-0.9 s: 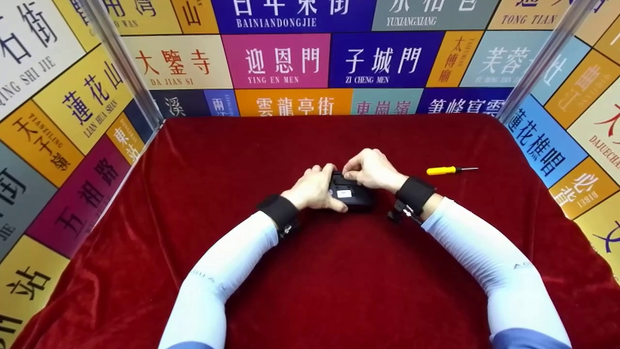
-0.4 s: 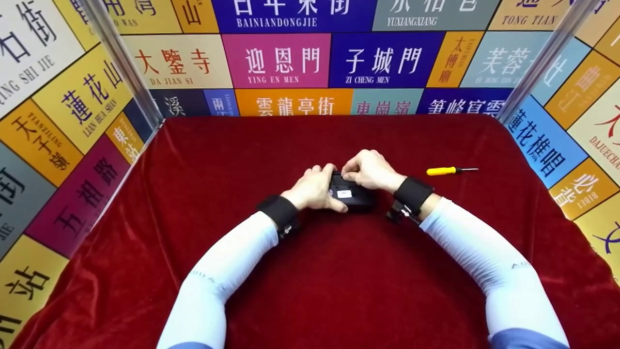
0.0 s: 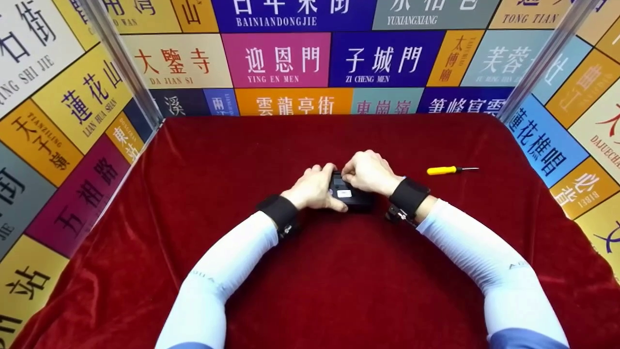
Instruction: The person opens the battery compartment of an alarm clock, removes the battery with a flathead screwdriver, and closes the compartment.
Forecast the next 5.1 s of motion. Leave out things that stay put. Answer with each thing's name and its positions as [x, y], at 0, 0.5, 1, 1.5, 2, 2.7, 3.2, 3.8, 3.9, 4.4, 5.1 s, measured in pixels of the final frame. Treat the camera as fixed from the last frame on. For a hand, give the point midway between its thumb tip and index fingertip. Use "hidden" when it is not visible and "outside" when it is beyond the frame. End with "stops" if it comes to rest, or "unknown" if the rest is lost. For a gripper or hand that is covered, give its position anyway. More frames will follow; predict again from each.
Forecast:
black square alarm clock: [349, 192] [348, 192] [348, 191] [344, 189] [345, 184] [345, 180] [343, 178] [343, 175] [344, 175] [345, 178] [345, 182]
left hand: [347, 187] [347, 187] [347, 186] [342, 185] [341, 178] [337, 171] [336, 166] [333, 153] [334, 154] [341, 170] [336, 174]
right hand: [349, 174] [350, 179] [350, 183] [353, 186] [358, 180] [360, 180] [361, 174] [361, 170] stops

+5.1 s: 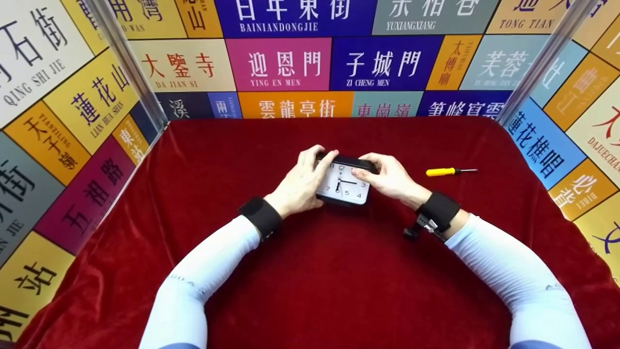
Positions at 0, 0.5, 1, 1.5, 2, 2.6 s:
right hand: [360, 166] [359, 163] [355, 171] [357, 177] stops

